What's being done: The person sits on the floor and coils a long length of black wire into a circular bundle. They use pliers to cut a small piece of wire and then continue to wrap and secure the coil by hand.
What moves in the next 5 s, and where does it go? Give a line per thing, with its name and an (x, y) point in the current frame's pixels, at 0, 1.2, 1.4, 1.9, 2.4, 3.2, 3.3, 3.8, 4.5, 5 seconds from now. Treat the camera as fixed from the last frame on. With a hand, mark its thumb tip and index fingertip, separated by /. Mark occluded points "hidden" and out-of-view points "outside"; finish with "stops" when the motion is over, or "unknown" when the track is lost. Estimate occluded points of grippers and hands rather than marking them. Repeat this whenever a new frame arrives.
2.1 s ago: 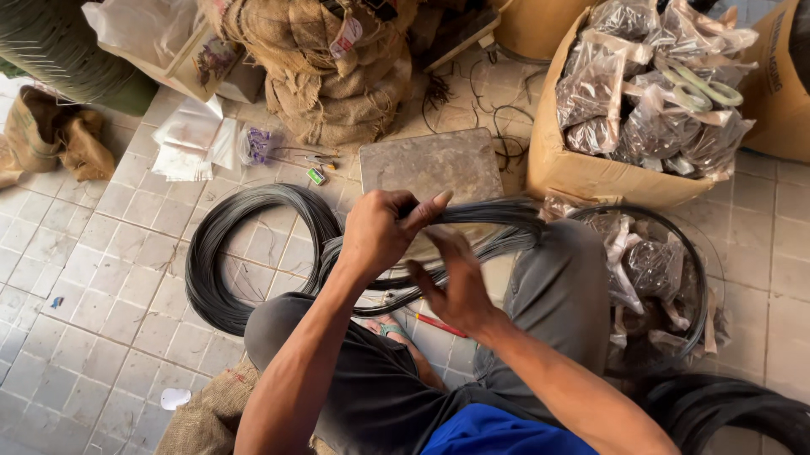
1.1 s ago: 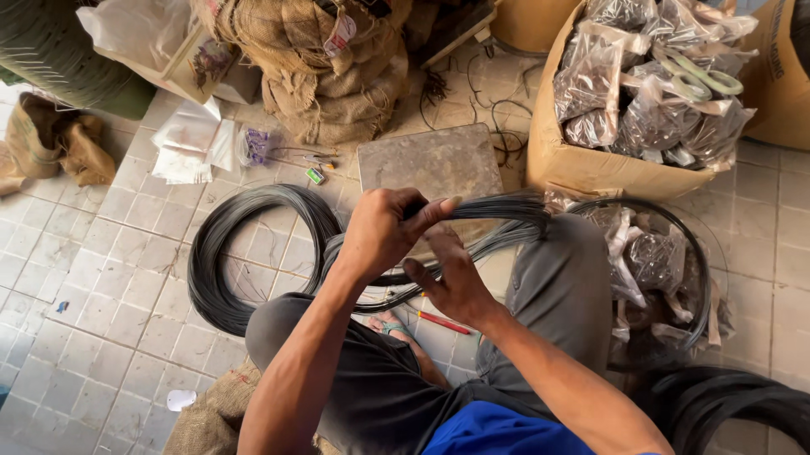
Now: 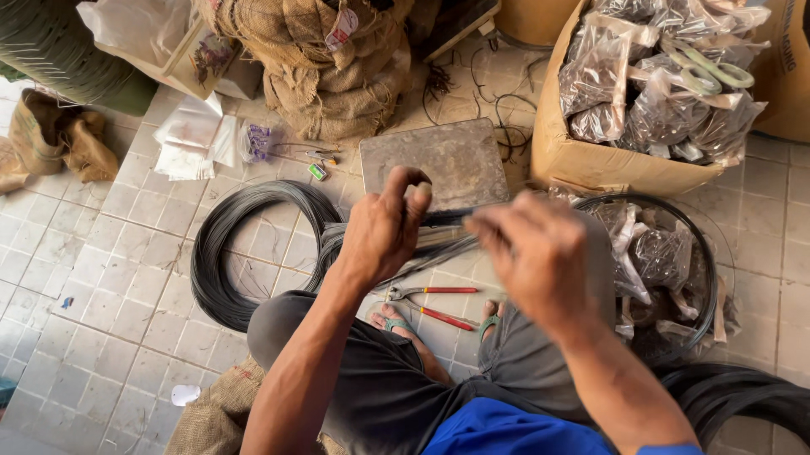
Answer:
thin coil of black wire: (437, 234) (438, 237) (440, 233) (441, 230) (445, 235) (415, 153) (416, 152) (494, 185) (476, 191) (474, 204)
left hand: (428, 192)/(426, 186) (444, 186)/(434, 139) (445, 185)/(432, 136) (461, 181)/(444, 121) (459, 189)/(436, 118) (208, 147)/(266, 140) (228, 160)/(283, 160) (443, 281)/(418, 213) (443, 240)/(413, 274) (418, 284)/(398, 290)
right hand: (470, 224)/(483, 225) (435, 187)/(454, 167) (432, 193)/(435, 204) (437, 219)/(437, 204) (440, 197)/(454, 221) (527, 182)/(535, 193) (549, 164)/(547, 196) (537, 122)/(554, 173) (500, 126)/(481, 148) (531, 110)/(539, 152)

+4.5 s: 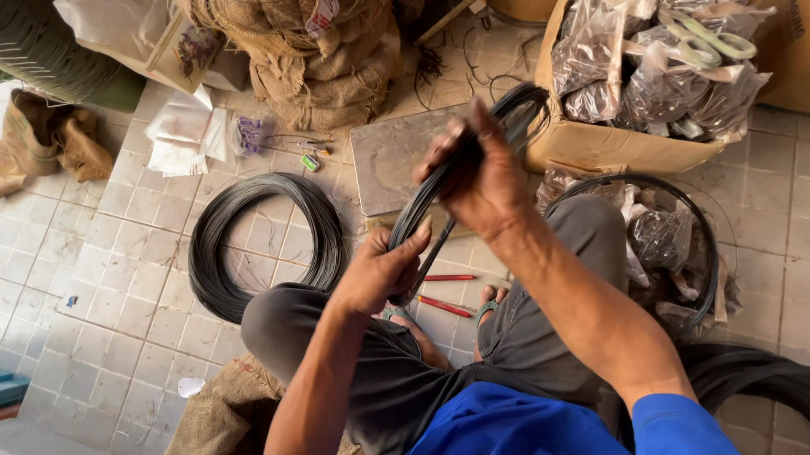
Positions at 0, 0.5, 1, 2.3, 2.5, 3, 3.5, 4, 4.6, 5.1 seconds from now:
thin coil of black wire: (458, 177) (459, 190) (453, 185) (419, 174) (414, 172) (389, 149) (300, 124) (278, 123) (363, 141) (422, 127)
left hand: (428, 229)/(398, 263) (405, 273)/(386, 279) (405, 246)/(363, 262) (290, 191)/(299, 250) (286, 174)/(298, 229) (315, 166)/(310, 226) (237, 193)/(262, 249) (227, 196)/(252, 247) (307, 177)/(296, 224) (369, 156)/(343, 160)
right hand: (478, 108)/(460, 132) (515, 88)/(524, 133) (512, 86)/(513, 118) (506, 117)/(532, 154) (510, 124)/(547, 165) (463, 188)/(498, 152) (395, 286)/(399, 274) (414, 238)/(410, 235) (492, 127)/(532, 81) (490, 83)/(512, 90)

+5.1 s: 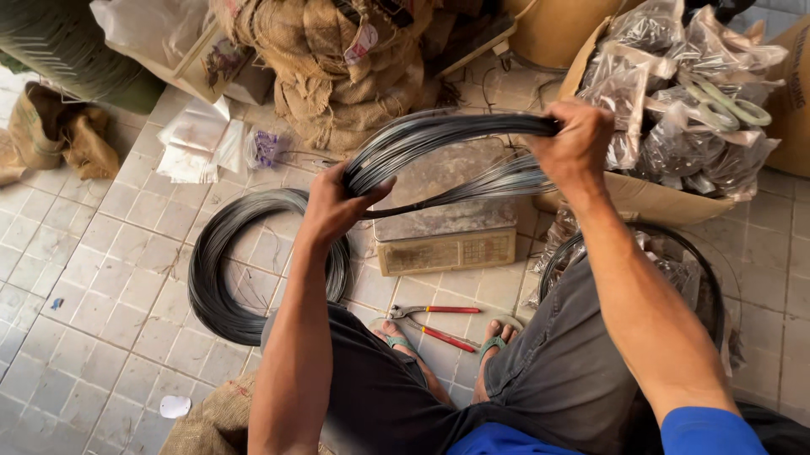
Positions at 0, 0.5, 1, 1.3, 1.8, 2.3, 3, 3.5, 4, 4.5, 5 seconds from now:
thin coil of black wire: (449, 164) (464, 178) (473, 184) (471, 182) (464, 179) (472, 181) (459, 181) (446, 181) (446, 181) (452, 184) (454, 187)
short piece of tie wire: hidden hidden (584, 156) (601, 176) (603, 176) (584, 141) hidden hidden hidden hidden hidden
left hand: (398, 189)/(370, 190) (436, 164)/(419, 157) (455, 176)/(415, 151) (451, 175)/(397, 171) (437, 171)/(418, 137) (451, 167)/(427, 168) (440, 166)/(424, 149) (454, 179)/(429, 143) (460, 182)/(438, 148) (458, 181)/(450, 148) (488, 186)/(453, 173)
right hand: (517, 128)/(538, 136) (493, 149)/(511, 135) (649, 158)/(638, 168) (683, 180)/(669, 184) (670, 176)/(659, 191) (643, 159)/(652, 146) (479, 166)/(498, 157) (490, 143)/(495, 131) (491, 146)/(521, 163) (489, 155)/(517, 172) (478, 152)/(513, 164)

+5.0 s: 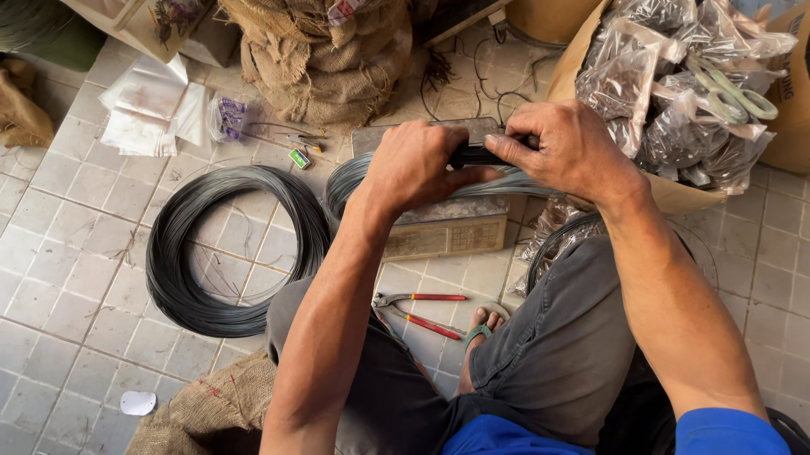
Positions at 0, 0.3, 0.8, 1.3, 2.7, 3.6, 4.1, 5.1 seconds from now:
left hand: (496, 178)/(455, 160) (499, 156)/(441, 166) (486, 138)/(442, 163) (469, 129)/(427, 154) (482, 149)/(463, 146) (474, 147)/(463, 124) (480, 153)/(469, 154) (490, 159)/(458, 171)
right hand: (486, 138)/(523, 154) (494, 147)/(536, 129) (462, 192)/(479, 168) (428, 190)/(431, 199) (507, 157)/(514, 171) (495, 176)/(505, 182) (463, 198)/(478, 177) (482, 206)/(479, 196)

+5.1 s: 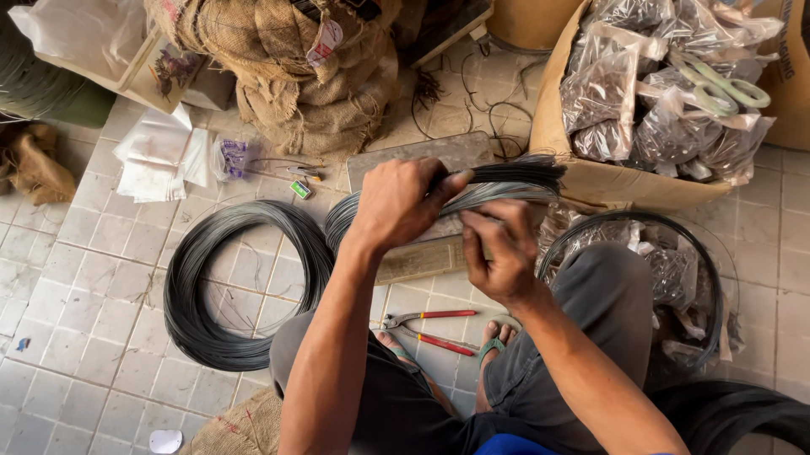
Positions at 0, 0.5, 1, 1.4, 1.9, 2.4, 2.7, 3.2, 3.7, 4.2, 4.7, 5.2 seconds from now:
thin coil of black wire: (443, 200) (442, 203) (444, 206) (446, 204) (451, 206) (448, 209) (449, 208) (447, 204) (446, 208) (444, 214) (442, 211) (439, 180)
left hand: (466, 181)/(439, 193) (436, 162)/(444, 141) (440, 161)/(444, 140) (454, 205)/(464, 169) (470, 217)/(465, 179) (459, 191)/(460, 186) (449, 186)/(447, 190) (461, 200)/(452, 178) (450, 214)/(445, 204) (440, 208)/(436, 227) (458, 199)/(436, 209) (388, 156)/(370, 176)
right hand: (465, 227)/(461, 216) (454, 164)/(472, 148) (456, 217)/(457, 195) (456, 184)/(471, 204) (462, 171)/(478, 175) (464, 177)/(476, 192) (459, 185)/(459, 175) (464, 190)/(462, 177) (449, 205)/(466, 186) (434, 227)/(441, 205) (430, 199)/(440, 201) (510, 145)/(533, 140)

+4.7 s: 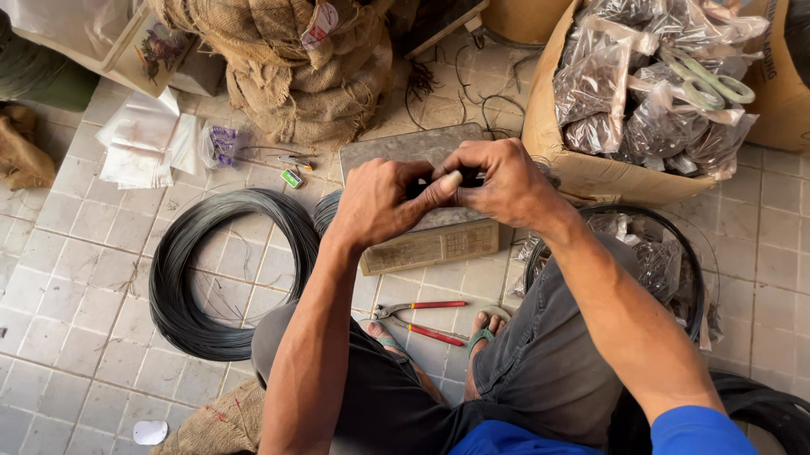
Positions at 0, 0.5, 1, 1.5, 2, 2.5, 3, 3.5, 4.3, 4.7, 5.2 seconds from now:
thin coil of black wire: (437, 200) (435, 171) (451, 168) (439, 181) (423, 171) (418, 158) (431, 176) (424, 190) (445, 207) stops
red-handled pliers: (419, 317) (419, 317) (419, 317) (419, 317) (419, 317) (419, 317) (419, 317) (419, 317) (402, 319) (389, 320) (382, 322)
left hand: (456, 183)/(433, 195) (385, 140)/(366, 161) (424, 142)/(422, 142) (464, 196)/(418, 182) (428, 163)/(384, 163) (381, 150)/(344, 166) (323, 136)/(340, 183) (331, 164)/(329, 180) (336, 262)/(324, 260) (333, 232)/(327, 233) (359, 285)/(362, 291)
right hand: (427, 183)/(437, 185) (506, 133)/(528, 129) (419, 160)/(438, 155) (450, 165)/(479, 160) (423, 146)/(459, 139) (486, 153)/(522, 103) (512, 163)/(516, 190) (495, 179)/(500, 184) (427, 326)/(418, 319) (409, 346)/(421, 340) (391, 339)/(389, 337)

